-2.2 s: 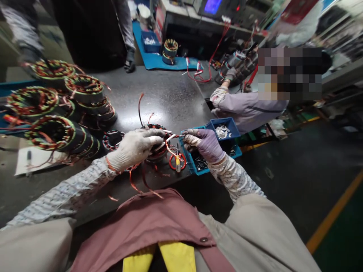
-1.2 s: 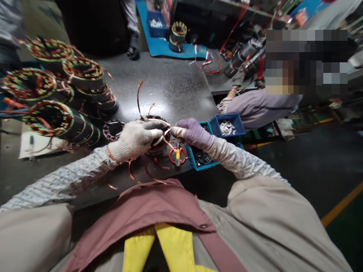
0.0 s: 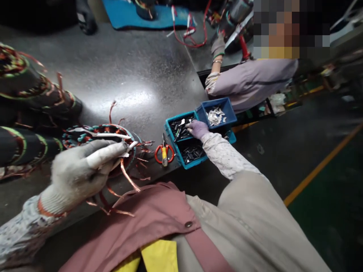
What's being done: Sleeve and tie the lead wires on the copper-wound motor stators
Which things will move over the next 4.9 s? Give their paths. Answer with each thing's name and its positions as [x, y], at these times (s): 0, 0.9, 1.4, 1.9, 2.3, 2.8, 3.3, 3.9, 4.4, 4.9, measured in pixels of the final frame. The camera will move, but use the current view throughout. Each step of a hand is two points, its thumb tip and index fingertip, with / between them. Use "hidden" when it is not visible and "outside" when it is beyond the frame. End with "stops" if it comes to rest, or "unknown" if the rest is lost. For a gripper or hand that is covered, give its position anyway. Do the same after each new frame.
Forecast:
black insulating sleeve: hidden [148, 144] [146, 145] [145, 144] [140, 145] [144, 145] [152, 140] [147, 143] stops
left hand: [112, 156]/[130, 141] [116, 160]/[131, 149] [117, 158]/[132, 148] [123, 153]/[140, 142] [120, 151]/[141, 142] [124, 151]/[141, 143] [127, 152]/[140, 143] stops
right hand: [188, 129]/[186, 127] [149, 152]/[152, 142] [144, 149]/[151, 139] [143, 146]/[150, 142] [135, 141]/[151, 150] [141, 142]/[151, 154] [153, 144]/[151, 134] [149, 135]/[149, 152] [143, 147]/[149, 147] [145, 143]/[149, 147]

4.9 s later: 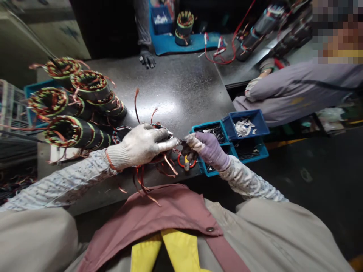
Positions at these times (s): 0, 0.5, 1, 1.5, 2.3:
right hand: [183, 138]/[182, 144] [181, 139]/[180, 146] [187, 134]/[182, 147] [182, 130]/[184, 143] [178, 143]/[175, 141]

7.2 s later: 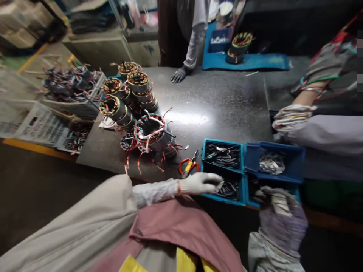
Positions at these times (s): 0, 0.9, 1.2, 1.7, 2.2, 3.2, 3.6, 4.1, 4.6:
copper-wound stator with white-sleeved leads: [152, 131] [163, 132] [163, 132] [163, 132] [162, 132] [163, 132] [163, 132] [162, 132] [160, 131]
long black insulating sleeve: hidden [164, 145] [164, 144] [163, 142] [163, 143] [167, 143] [167, 143] [165, 139] [161, 136]
left hand: [218, 192]/[223, 187] [154, 137]/[161, 138] [152, 137]/[161, 140] [153, 137]/[161, 142] [153, 139]/[161, 143] [154, 138]/[163, 142] [154, 138]/[164, 142] [152, 137]/[159, 141] [144, 133]/[150, 138]
right hand: [263, 186]/[262, 190] [165, 146]/[172, 150] [165, 145]/[171, 147] [165, 145]/[171, 147] [164, 145]/[171, 147] [169, 146]/[175, 148] [169, 146]/[174, 148] [164, 140]/[170, 142] [158, 136]/[161, 136]

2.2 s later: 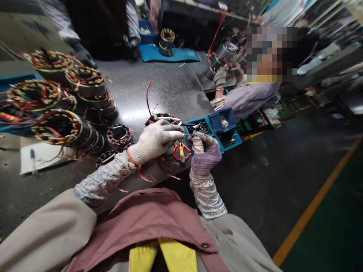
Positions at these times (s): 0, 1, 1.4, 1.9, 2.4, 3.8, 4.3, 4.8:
long black insulating sleeve: [188, 136] [188, 135] [189, 135] [185, 133] [181, 131] hidden hidden hidden
left hand: [177, 137]/[184, 138] [175, 137]/[185, 135] [174, 137]/[185, 136] [174, 137]/[183, 136] [170, 135]/[178, 137] [160, 128]/[169, 126] [179, 148]/[185, 142] [183, 146]/[195, 143]
right hand: [194, 136]/[197, 135] [196, 135]/[197, 135] [195, 135]/[197, 136] [187, 133]/[188, 133] [180, 133]/[178, 132] [178, 137]/[178, 135] [179, 138]/[181, 132] unknown

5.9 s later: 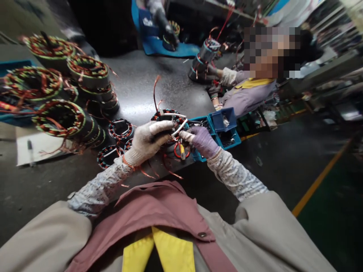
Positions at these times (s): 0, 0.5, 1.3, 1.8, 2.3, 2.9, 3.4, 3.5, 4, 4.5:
copper-wound stator with white-sleeved leads: [168, 127] [171, 128] [179, 124] [165, 128] [166, 129] [165, 127] stops
short black insulating sleeve: hidden hidden hidden hidden hidden hidden hidden [203, 141] [186, 134] [188, 129]
left hand: [173, 135]/[175, 125] [175, 151]/[172, 128] [186, 144]/[183, 122] [180, 144]/[162, 131] [177, 144]/[166, 131] [181, 143]/[168, 130] [178, 144]/[169, 134] [178, 144]/[169, 135] [177, 146]/[172, 131] [176, 146]/[172, 133]
right hand: [177, 133]/[186, 139] [187, 137]/[187, 144] [217, 135]/[212, 134] [199, 147]/[198, 147] [201, 146]/[199, 145] [200, 143]/[201, 143] [203, 141]/[201, 143] [203, 138]/[199, 140] [189, 132]/[182, 135] [189, 130]/[188, 132]

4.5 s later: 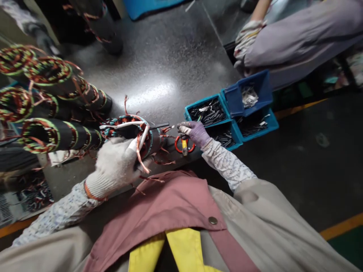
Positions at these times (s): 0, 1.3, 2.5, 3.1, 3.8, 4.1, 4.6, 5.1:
short black insulating sleeve: hidden hidden hidden [195, 126] [166, 141] stops
right hand: [175, 128]/[179, 128] [167, 141]/[168, 141] [212, 123]/[208, 122] [193, 125]/[192, 127] [168, 143]/[167, 137] [165, 143]/[167, 137] [167, 144]/[168, 139] [163, 143]/[166, 137]

